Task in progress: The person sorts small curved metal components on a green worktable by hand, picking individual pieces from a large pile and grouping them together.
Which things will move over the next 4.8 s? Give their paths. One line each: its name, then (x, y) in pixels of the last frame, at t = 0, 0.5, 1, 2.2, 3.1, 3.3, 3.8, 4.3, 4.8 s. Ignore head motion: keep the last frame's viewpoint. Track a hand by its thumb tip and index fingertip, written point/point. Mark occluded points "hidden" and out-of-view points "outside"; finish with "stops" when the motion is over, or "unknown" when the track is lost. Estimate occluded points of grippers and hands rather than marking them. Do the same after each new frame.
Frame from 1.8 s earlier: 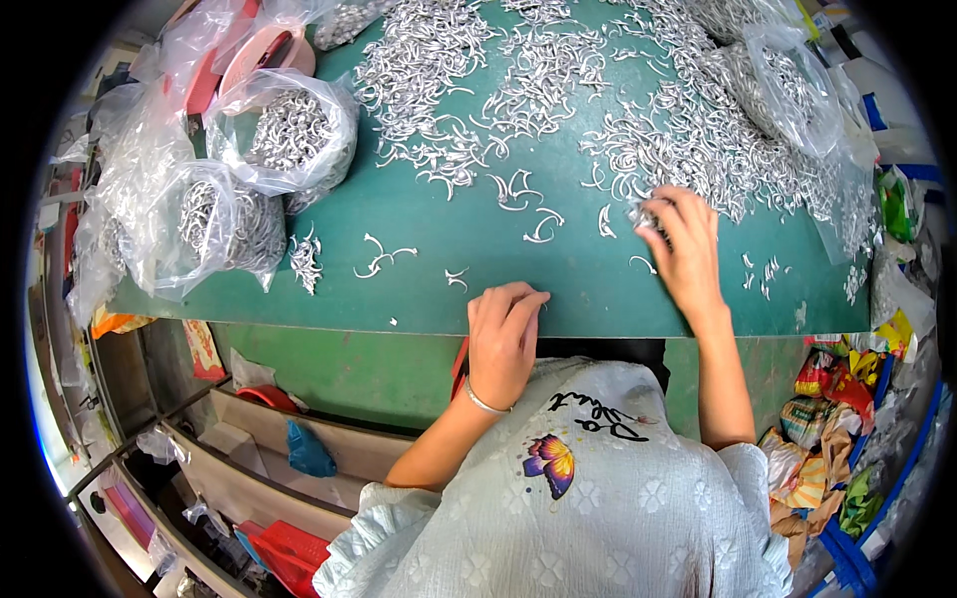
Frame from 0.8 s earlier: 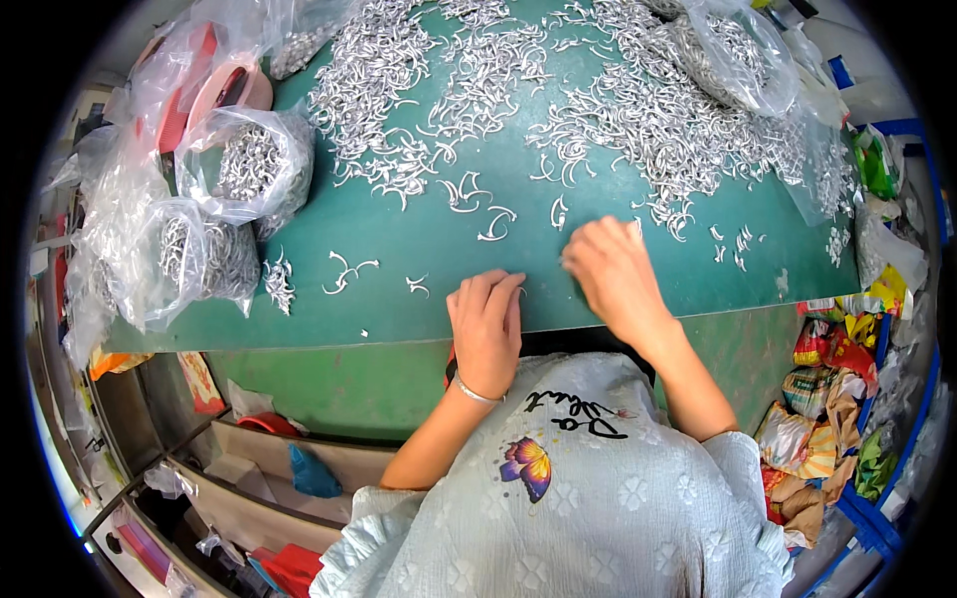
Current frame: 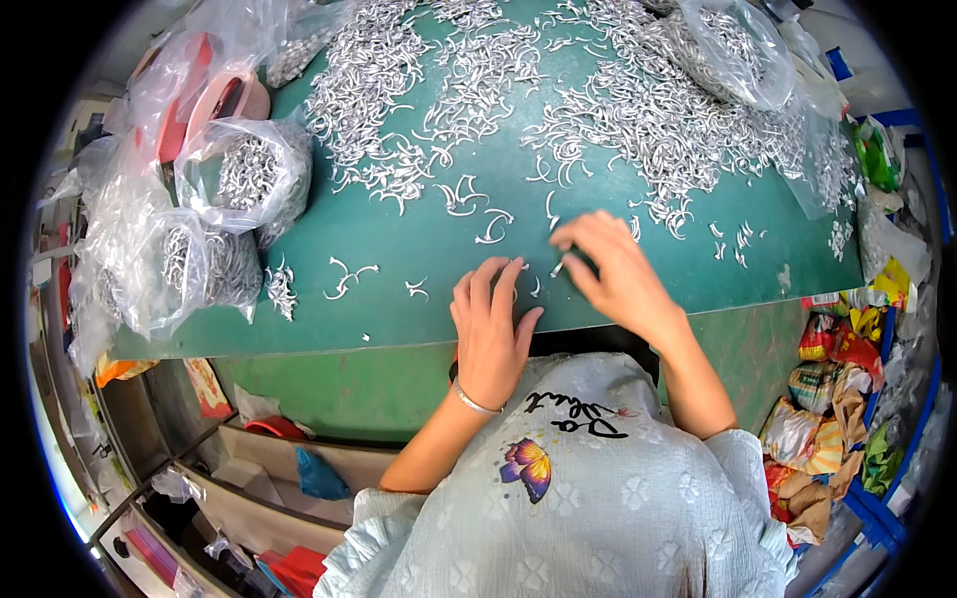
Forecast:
left hand: (519, 308)/(519, 264) (537, 295)/(535, 255) (547, 296)/(555, 278) (528, 307)/(543, 283) (527, 307)/(545, 289) (527, 302)/(545, 284) (557, 308)/(563, 266) (540, 300)/(544, 284) (539, 322)/(526, 270)
right hand: (563, 263)/(562, 245) (577, 263)/(582, 255) (559, 203)/(556, 175) (492, 203)/(493, 181) (584, 153)/(585, 134) (592, 203)/(601, 187) (532, 224)/(529, 211) (612, 206)/(608, 190) (588, 258)/(591, 254)

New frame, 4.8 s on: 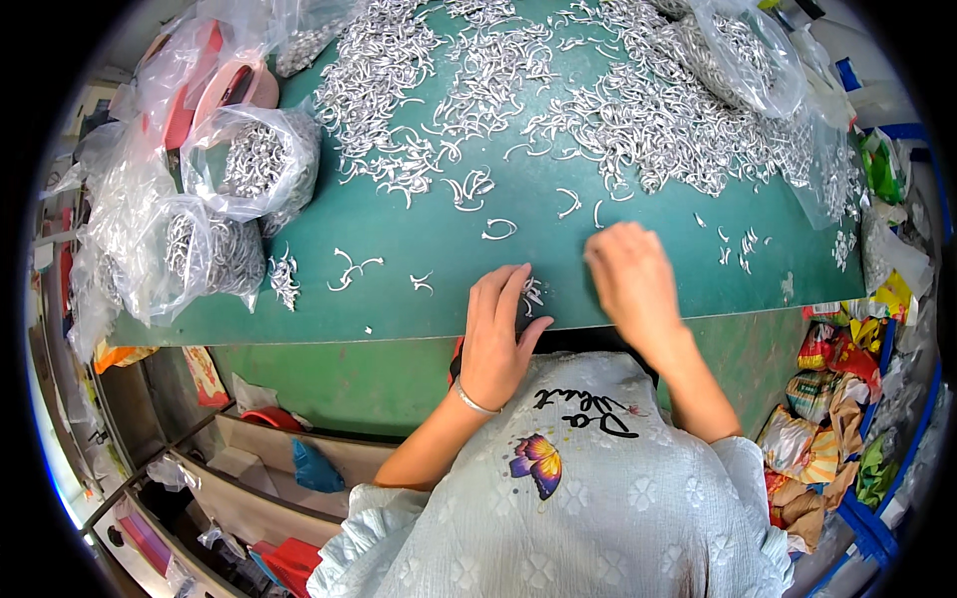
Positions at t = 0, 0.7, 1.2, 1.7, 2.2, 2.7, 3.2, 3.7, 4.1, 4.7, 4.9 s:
small bunch of curved metal pieces: (532, 295) (532, 295) (532, 295) (532, 295) (532, 295) (524, 293) (517, 291) (509, 290) (512, 287) stops
single short metal piece: hidden hidden (487, 260) (472, 219) hidden hidden hidden hidden hidden hidden hidden
left hand: (542, 320)/(531, 268) (510, 314)/(502, 284) (484, 273)/(477, 267) (469, 236)/(460, 231) (346, 271)/(319, 257) (552, 314)/(563, 285) (529, 324)/(543, 297) (530, 308)/(530, 283) (530, 308)/(547, 279) (534, 296)/(538, 252) (534, 309)/(541, 269)
right hand: (593, 258)/(597, 254) (546, 216)/(533, 193) (557, 285)/(546, 271) (587, 257)/(581, 251) (594, 240)/(590, 229) (474, 205)/(455, 196) (547, 166)/(541, 144) (519, 258)/(516, 242) (468, 192)/(472, 182) (537, 223)/(534, 206) (564, 228)/(550, 199)

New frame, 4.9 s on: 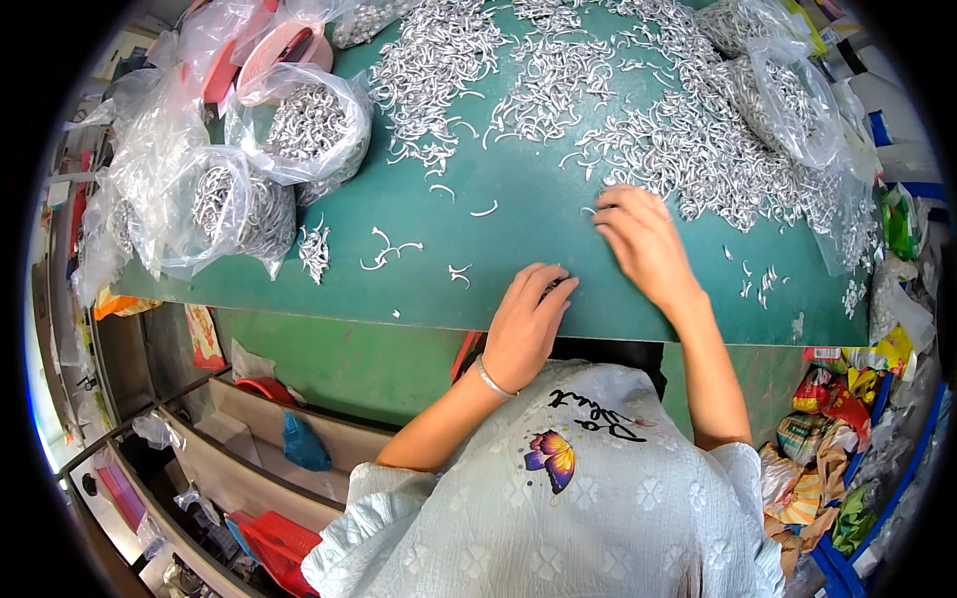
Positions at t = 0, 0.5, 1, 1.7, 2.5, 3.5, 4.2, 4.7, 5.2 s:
left hand: (562, 315)/(575, 278) (556, 303)/(575, 288) (551, 306)/(577, 290) (553, 310)/(562, 273) (565, 302)/(577, 288) (548, 239)/(556, 196) (537, 252)/(547, 231) (532, 249)/(541, 229) (546, 240)/(553, 196)
right hand: (601, 241)/(592, 211) (685, 211)/(685, 190) (625, 228)/(620, 208) (587, 225)/(588, 220) (579, 148)/(581, 137) (584, 214)/(589, 209) (606, 166)/(592, 156) (554, 130)/(561, 119) (531, 114)/(535, 102)

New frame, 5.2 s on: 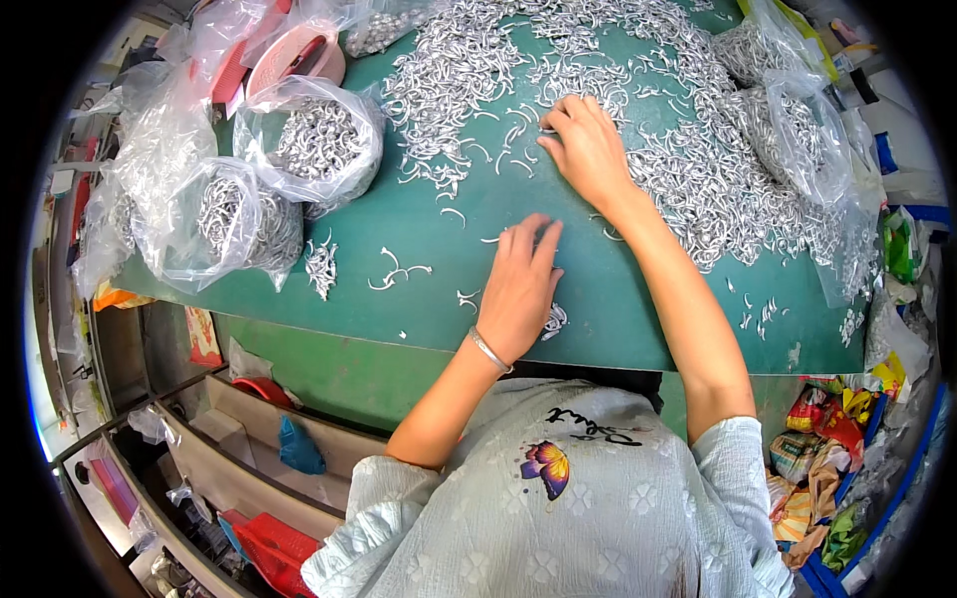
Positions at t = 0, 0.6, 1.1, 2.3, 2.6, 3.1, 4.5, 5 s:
few short metal pieces: hidden hidden hidden (531, 254) (497, 245) (417, 239) (324, 264) (323, 266)
left hand: (552, 267)/(561, 225) (547, 276)/(552, 263) (538, 274)/(550, 256) (524, 260)/(535, 246) (502, 248)/(513, 225) (423, 241)/(427, 215) (327, 270)/(321, 248) (324, 271)/(319, 255)
right hand: (543, 138)/(547, 126) (542, 184)/(541, 167) (580, 156)/(581, 145) (567, 244)/(567, 226) (593, 244)/(591, 225) (582, 248)/(581, 232) (585, 268)/(585, 254) (607, 258)/(608, 244)

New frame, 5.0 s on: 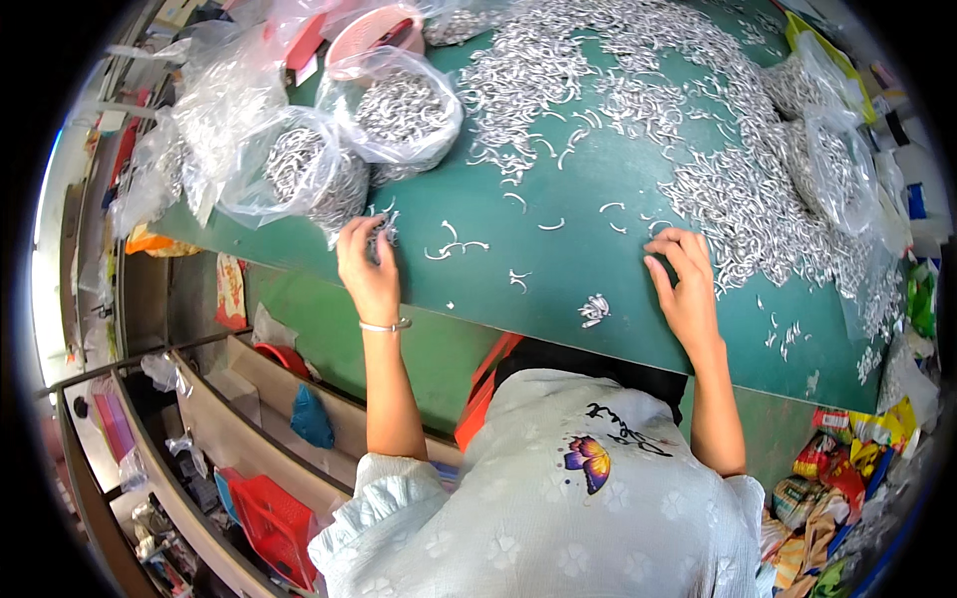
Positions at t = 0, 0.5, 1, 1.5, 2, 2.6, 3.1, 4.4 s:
small bunch of curved metal pieces: (594, 309) (594, 309) (598, 313) (598, 309) (597, 305) (607, 309) (616, 311) (620, 312)
left hand: (380, 235)/(378, 219) (550, 289)/(555, 258) (595, 324)/(606, 300) (616, 319)/(615, 291) (598, 320)/(607, 295) (597, 321)/(610, 302) (619, 318)/(634, 296) (622, 331)/(631, 291)
right hand: (651, 261)/(654, 248) (626, 274)/(631, 265) (627, 280)/(629, 267) (631, 288)/(636, 283) (720, 330)/(729, 320) (712, 327)/(716, 325) (661, 324)/(665, 320) (694, 315)/(700, 308)

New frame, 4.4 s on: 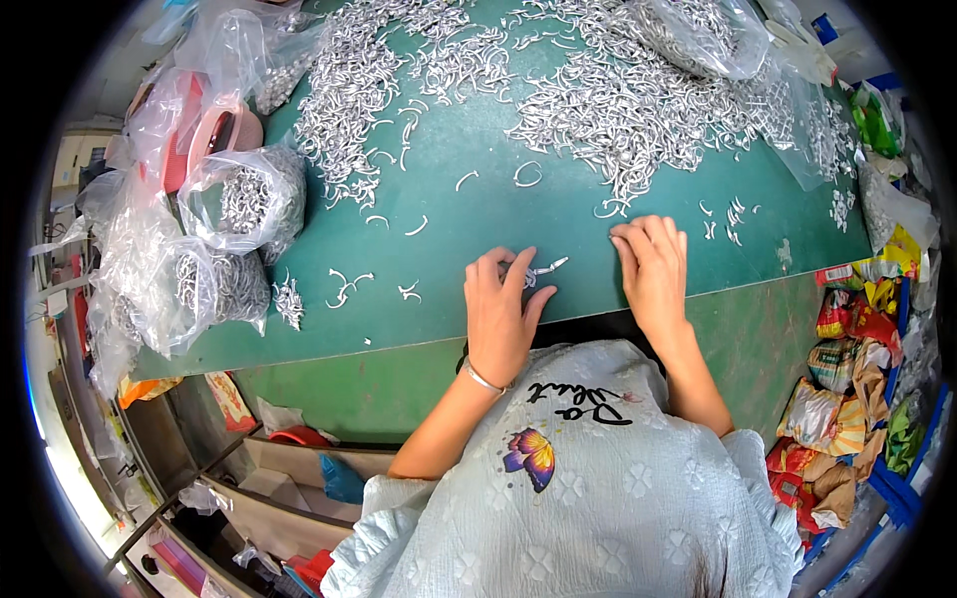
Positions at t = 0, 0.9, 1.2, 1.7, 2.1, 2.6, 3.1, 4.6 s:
small bunch of curved metal pieces: (526, 277) (554, 258) (558, 260) (565, 264) (550, 268) stops
left hand: (544, 291)/(530, 250) (561, 282)/(574, 241) (575, 278)/(582, 238) (563, 273)/(567, 250) (549, 285)/(542, 236) (595, 301)/(613, 283) (678, 247)/(683, 235) (487, 284)/(481, 281)
right hand: (614, 243)/(617, 233) (651, 239)/(656, 238) (658, 255)/(665, 254) (688, 218)/(700, 206) (710, 255)/(724, 247) (723, 249)/(730, 218) (719, 241)/(726, 238) (587, 272)/(592, 268)

